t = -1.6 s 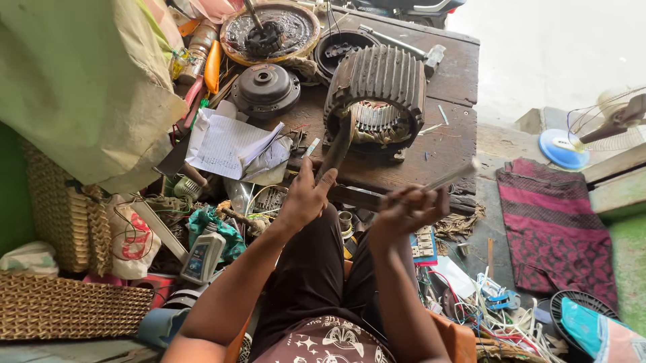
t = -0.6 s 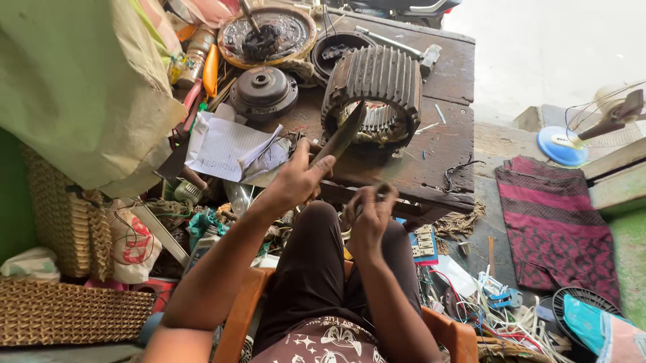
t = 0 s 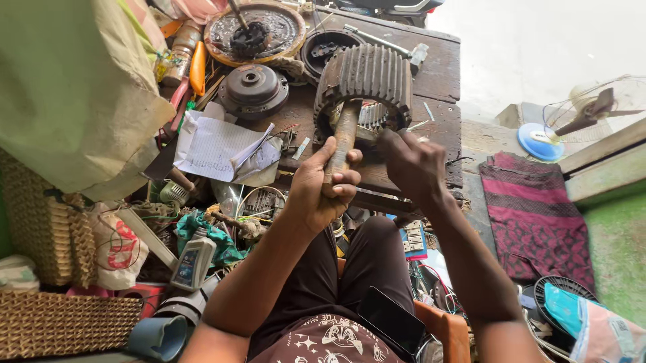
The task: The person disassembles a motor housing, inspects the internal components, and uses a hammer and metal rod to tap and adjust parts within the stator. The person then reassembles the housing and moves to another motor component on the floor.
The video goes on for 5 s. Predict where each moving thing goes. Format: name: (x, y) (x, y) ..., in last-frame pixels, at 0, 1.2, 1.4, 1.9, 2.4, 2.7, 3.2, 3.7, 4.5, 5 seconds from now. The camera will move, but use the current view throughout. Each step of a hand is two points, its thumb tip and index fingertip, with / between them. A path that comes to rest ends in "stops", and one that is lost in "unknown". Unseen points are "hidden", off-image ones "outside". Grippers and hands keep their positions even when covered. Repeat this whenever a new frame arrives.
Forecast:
ribbed motor stator housing: (363, 93) (376, 99) (363, 96) (363, 96) (363, 96) (363, 96) (363, 96) (363, 96) (366, 98) (372, 100)
long rusty chisel blade: (342, 144) (402, 199) (409, 177) (387, 175) (384, 177) (389, 181) (394, 179) (392, 181) (423, 242) (407, 204)
shiny metal rod: (406, 136) (440, 175) (433, 163) (412, 145) (385, 131) (383, 134) (390, 124) (414, 139) (449, 216) (441, 170)
left hand: (329, 139)/(347, 150) (398, 56)/(383, 42) (378, 204)/(379, 187) (386, 187)/(395, 192) (383, 189)/(394, 193) (387, 189)/(398, 192) (394, 193)/(404, 196) (394, 204)/(401, 204) (363, 24)/(366, 56) (338, 31)/(342, 60)
right hand: (383, 151)/(380, 149) (402, 182)/(408, 181) (387, 181)/(410, 175) (430, 153)/(429, 147) (411, 135)/(393, 128) (399, 128)/(393, 120) (414, 126)/(408, 118) (426, 148)/(429, 142) (424, 230)/(426, 222) (411, 187)/(407, 174)

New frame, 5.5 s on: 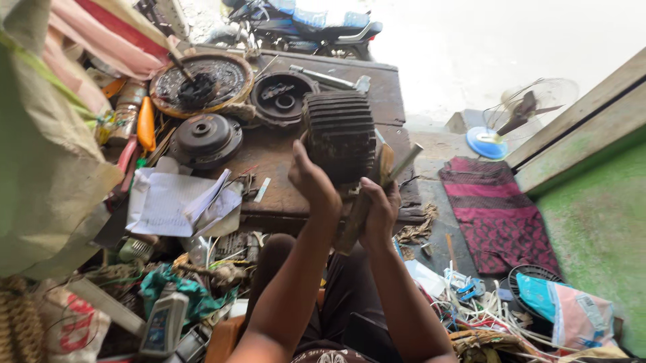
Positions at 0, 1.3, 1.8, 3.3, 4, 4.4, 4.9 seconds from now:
ribbed motor stator housing: (339, 133) (359, 129) stops
long rusty chisel blade: (364, 200) (352, 204) (347, 206) (383, 204) (394, 200) (393, 201) (346, 193)
shiny metal rod: (399, 168) (390, 205) (377, 191) (425, 162) (425, 163) (402, 172) (391, 195)
left hand: (293, 143)/(312, 129) (353, 216)/(351, 215) (345, 215)/(343, 216) (383, 218)/(384, 218) (396, 213)/(400, 215) (395, 214)/(397, 215) (348, 209)/(339, 205)
right hand: (364, 182)/(371, 176) (391, 218)/(390, 205) (380, 213)/(384, 190) (447, 166)/(442, 161) (442, 168)/(436, 154) (430, 181)/(407, 170) (388, 214)/(390, 201)

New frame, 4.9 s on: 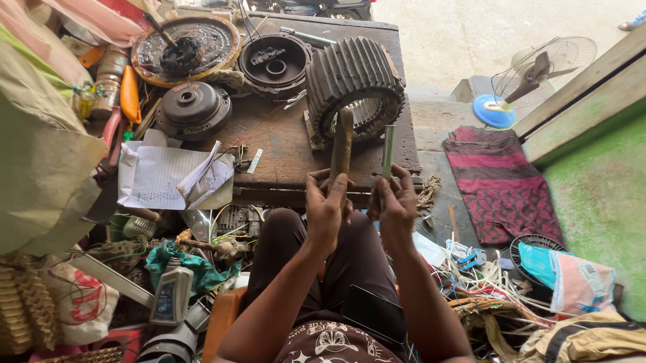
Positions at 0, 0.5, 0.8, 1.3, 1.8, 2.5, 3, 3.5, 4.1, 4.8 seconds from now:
long rusty chisel blade: (340, 159) (335, 160) (336, 161) (353, 168) (375, 174) (360, 180) (351, 181) (340, 176) (367, 185) (412, 203)
shiny metal rod: (388, 161) (391, 164) (379, 154) (397, 153) (390, 148) (380, 156) (385, 149) (389, 145) (379, 170) (431, 172)
left hand: (342, 176)/(334, 173) (328, 172)/(329, 173) (329, 172)/(328, 173) (348, 175)/(349, 177) (370, 182)/(378, 188) (360, 188)/(363, 191) (354, 192)/(348, 193) (344, 187)/(335, 187) (369, 208)/(362, 199) (320, 37)/(339, 59)
right hand: (385, 181)/(387, 167) (377, 170)/(378, 162) (367, 170)/(370, 159) (393, 168)/(398, 157) (405, 160)/(396, 140) (390, 168)/(390, 150) (391, 168)/(395, 149) (387, 167)/(394, 145) (366, 189)/(377, 168) (399, 201)/(411, 181)

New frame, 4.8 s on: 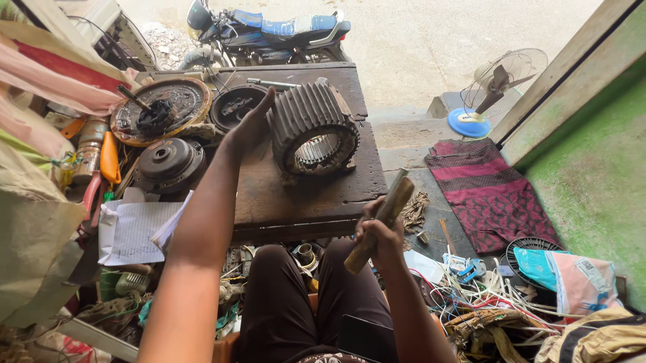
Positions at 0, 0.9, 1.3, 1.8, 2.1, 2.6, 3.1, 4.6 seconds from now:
ribbed motor stator housing: (313, 131) (298, 157) (314, 139) (319, 137) (323, 133) (313, 137) stops
long rusty chisel blade: (380, 225) (327, 204) (409, 178) (423, 210) (408, 216) (352, 246) (355, 228) (334, 208)
shiny metal rod: (392, 194) (326, 178) (423, 146) (438, 179) (433, 184) (404, 195) (377, 206) (363, 167)
left hand: (273, 87)/(297, 102) (267, 162)/(277, 164) (312, 88)/(304, 115) (318, 66)/(309, 74) (329, 150)/(290, 127) (301, 145)/(271, 112) (334, 267)/(330, 238) (347, 227)/(339, 227)
right hand: (366, 225)/(375, 204) (301, 210)/(309, 183) (392, 166)/(400, 160) (412, 189)/(416, 196) (424, 193)/(407, 205) (359, 224)/(357, 231) (352, 215)/(358, 218) (373, 167)/(363, 161)

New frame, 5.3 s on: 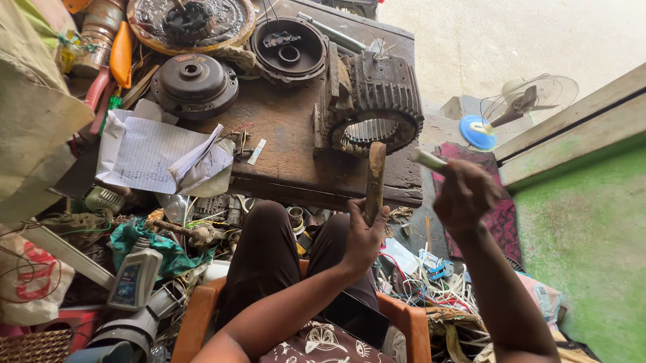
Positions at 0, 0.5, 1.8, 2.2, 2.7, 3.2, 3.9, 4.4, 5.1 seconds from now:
ribbed motor stator housing: (371, 104) (371, 104) (371, 104) (371, 104) (371, 104) (371, 104) (371, 104) (369, 108) (320, 90)
long rusty chisel blade: (374, 186) (387, 183) (352, 203) (270, 145) (251, 93) (136, 56) (140, 44) (137, 50) (137, 50)
shiny metal rod: (442, 168) (438, 156) (367, 198) (284, 137) (267, 129) (170, 95) (159, 97) (151, 98) (151, 98)
left hand: (386, 210)/(373, 206) (402, 207)/(387, 202) (356, 236)/(350, 211) (293, 161)/(261, 143) (250, 116)/(239, 94) (170, 85)/(133, 44) (157, 67)/(132, 25) (395, 87)/(365, 58) (320, 54)/(295, 62)
right hand: (450, 170)/(445, 159) (457, 166)/(445, 157) (354, 218)/(361, 199) (286, 172)/(286, 142) (263, 141)/(264, 111) (168, 152)/(168, 87) (313, 210)/(314, 190) (377, 129)/(402, 119) (356, 93)/(366, 50)

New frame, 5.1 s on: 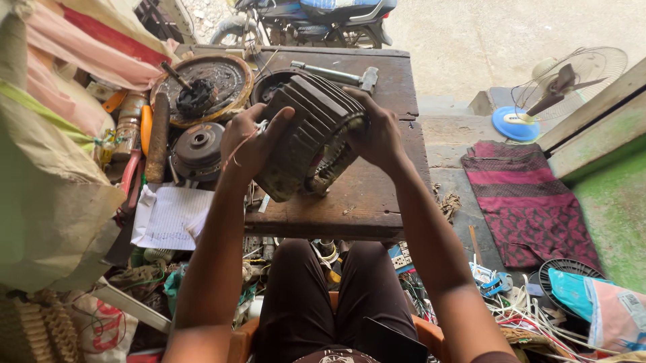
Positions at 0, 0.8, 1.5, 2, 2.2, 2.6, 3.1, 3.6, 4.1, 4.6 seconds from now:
ribbed motor stator housing: (309, 136) (327, 142) stops
black smartphone: (392, 342) (385, 340) (381, 338) (368, 318) (325, 306) (198, 177) (183, 130) (191, 125) (182, 130) (182, 130)
left hand: (292, 112)/(280, 118) (330, 173)/(308, 179) (336, 171)/(317, 166) (352, 262)/(341, 245) (327, 285)/(325, 273) (155, 166)/(154, 161) (150, 96)/(138, 104) (207, 136)/(172, 106) (333, 147)/(281, 103) (325, 169)/(321, 166)
right hand: (346, 129)/(348, 89) (333, 118)/(322, 93) (403, 340)/(381, 313) (369, 344)/(368, 285) (335, 332)/(332, 280) (335, 303)/(350, 264) (400, 307)/(406, 289) (441, 330)/(452, 323) (439, 344)/(455, 336) (434, 334)/(449, 324)

